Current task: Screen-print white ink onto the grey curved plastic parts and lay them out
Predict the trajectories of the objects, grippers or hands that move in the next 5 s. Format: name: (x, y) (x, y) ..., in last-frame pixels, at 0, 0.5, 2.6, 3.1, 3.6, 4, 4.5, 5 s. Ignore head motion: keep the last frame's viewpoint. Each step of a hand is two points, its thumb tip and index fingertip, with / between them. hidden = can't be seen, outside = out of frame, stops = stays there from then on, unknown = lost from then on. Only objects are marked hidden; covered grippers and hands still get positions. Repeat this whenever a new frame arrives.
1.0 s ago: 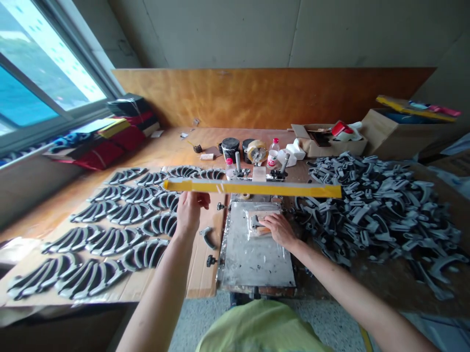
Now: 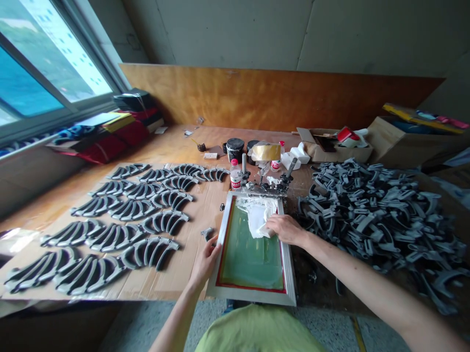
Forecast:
screen printing frame with green mesh: (253, 246) (253, 248) (261, 178) (254, 246) (253, 246) (253, 246) (254, 249) (263, 182)
small wooden squeegee: (269, 227) (268, 215) hidden (263, 187) (262, 208) (267, 214) (261, 198) hidden
left hand: (221, 244)/(220, 238) (221, 243)/(219, 238) (198, 174)/(208, 188) (209, 225)/(217, 227) (221, 244)/(219, 238) (222, 243)/(220, 240) (220, 241)/(218, 235) (203, 178)/(215, 185)
right hand: (276, 227)/(269, 232) (267, 220)/(261, 217) (267, 230)/(261, 224) (287, 215)/(281, 207) (264, 211)/(261, 213) (269, 220)/(265, 222) (263, 205)/(257, 192) (278, 224)/(278, 219)

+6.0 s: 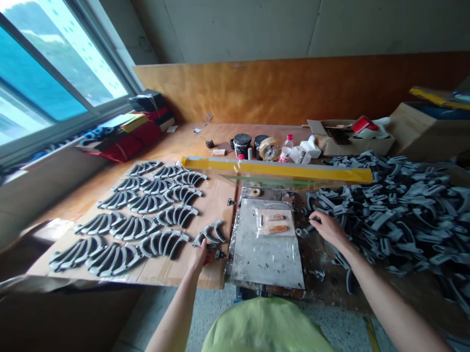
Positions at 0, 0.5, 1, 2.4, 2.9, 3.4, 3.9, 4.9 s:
screen printing frame with green mesh: (272, 175) (272, 175) (261, 244) (260, 244) (266, 176) (247, 176) (247, 176) (260, 242)
grey curved plastic part: (234, 231) (206, 241) stops
grey curved plastic part: (311, 221) (269, 219) hidden hidden (272, 219) (222, 251) (197, 252) (195, 250)
right hand: (310, 224)/(307, 222) (271, 222)/(272, 210) (297, 205)/(292, 201) (269, 193)/(264, 177) (282, 225)/(281, 216) (287, 230)/(280, 234) (313, 214)/(312, 211) (286, 197)/(284, 186)

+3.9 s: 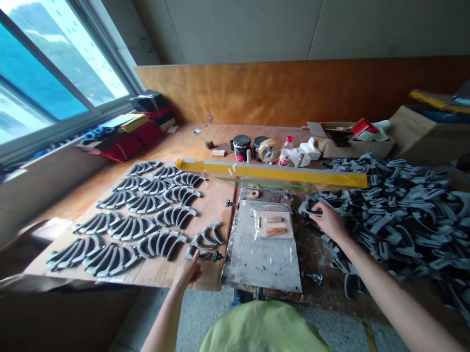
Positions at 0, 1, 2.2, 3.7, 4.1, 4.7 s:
screen printing frame with green mesh: (268, 177) (258, 244) (257, 244) (270, 182) stops
small wooden squeegee: hidden (268, 190) (269, 200) hidden hidden (270, 175)
grey curved plastic part: (310, 210) hidden hidden (187, 265) (188, 258) (185, 257)
left hand: (204, 244)/(201, 258) (220, 237)/(219, 228) (222, 240)/(222, 235) (193, 257)/(199, 266) (199, 248)/(194, 254) (216, 237)/(205, 242)
right hand: (311, 216)/(310, 213) (284, 198)/(282, 187) (270, 207)/(262, 196) (313, 229)/(309, 227) stops

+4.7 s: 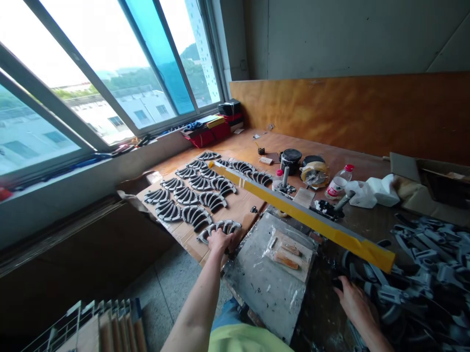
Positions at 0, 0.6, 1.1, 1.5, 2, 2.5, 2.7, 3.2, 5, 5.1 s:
screen printing frame with green mesh: (286, 208) (286, 208) (286, 208) (274, 205) (240, 197) (225, 245) (242, 258) (252, 256) (279, 200) (279, 200)
small wooden squeegee: (303, 198) (303, 198) (303, 198) (303, 198) (303, 198) (303, 198) (303, 198) (283, 244) hidden hidden
grey curved plastic part: (235, 227) (249, 193) (261, 189) (257, 189) (248, 190) stops
grey curved plastic part: (228, 227) (244, 191) (256, 187) (254, 187) (250, 187) (245, 188) stops
grey curved plastic part: (221, 227) (238, 189) (251, 184) (249, 184) (245, 185) (240, 186) stops
grey curved plastic part: (212, 230) (232, 188) (246, 183) (244, 183) (241, 183) (236, 184) stops
grey curved plastic part: (204, 236) (227, 190) (241, 183) (239, 183) (236, 183) (232, 183) stops
grey curved plastic part: (339, 284) (319, 270) (302, 259) (288, 250) (280, 246) hidden hidden hidden (235, 222) (230, 220)
left hand: (232, 234)/(223, 233) (247, 203)/(243, 197) (258, 194)/(253, 189) unknown

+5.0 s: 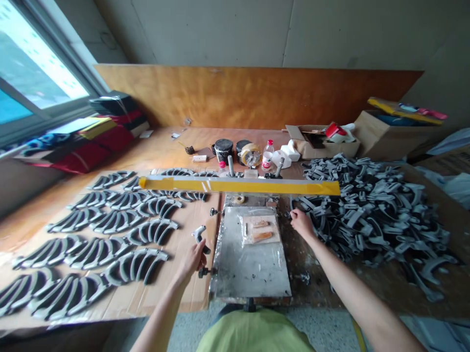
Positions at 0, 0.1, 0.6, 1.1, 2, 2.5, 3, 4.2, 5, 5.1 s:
screen printing frame with green mesh: (241, 186) (241, 186) (241, 186) (243, 249) (244, 252) (244, 255) (253, 201) (266, 182) (246, 254) (246, 251)
small wooden squeegee: hidden hidden hidden (251, 188) (255, 219) (249, 200) (247, 184) (247, 184) (247, 184) (247, 200)
grey curved plastic part: (200, 236) (193, 238) (194, 244) stops
grey curved plastic part: (293, 214) (295, 218) (254, 229) hidden hidden hidden (257, 224) (185, 253) stops
left hand: (211, 239)/(209, 252) (204, 239)/(202, 251) (187, 203)/(196, 208) (191, 229)/(202, 228) (210, 251)/(211, 247) (208, 250)/(208, 245) (182, 194)/(198, 197) (195, 238)/(193, 252) (205, 253)/(206, 244) (209, 255)/(206, 243)
right hand: (286, 217)/(284, 218) (293, 214)/(292, 218) (269, 233)/(263, 229) (282, 211)/(275, 205) (260, 222)/(255, 227) (253, 207)/(246, 195) (267, 225)/(268, 221) (279, 225)/(274, 221) (272, 203)/(269, 192) (257, 201)/(253, 187)

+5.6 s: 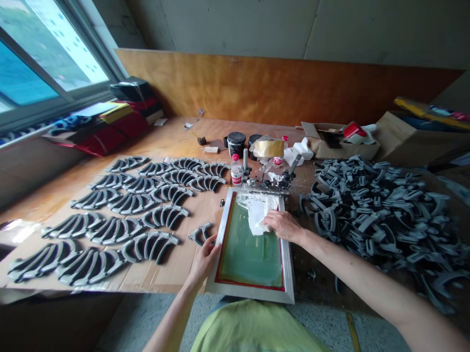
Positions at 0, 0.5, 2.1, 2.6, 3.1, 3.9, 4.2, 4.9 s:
screen printing frame with green mesh: (252, 243) (252, 245) (260, 179) (260, 179) (258, 234) (252, 244) stops
small wooden squeegee: (267, 223) (266, 228) hidden hidden (263, 181) (266, 205) (265, 227) (263, 198)
grey curved plastic part: hidden hidden (332, 213) (262, 223) hidden hidden hidden hidden
right hand: (274, 223)/(266, 229) (268, 229)/(261, 231) (332, 218)/(335, 209) (265, 228)/(259, 226) (290, 212)/(282, 208) (269, 208)/(267, 208) (273, 229)/(267, 233) (263, 206)/(255, 195)

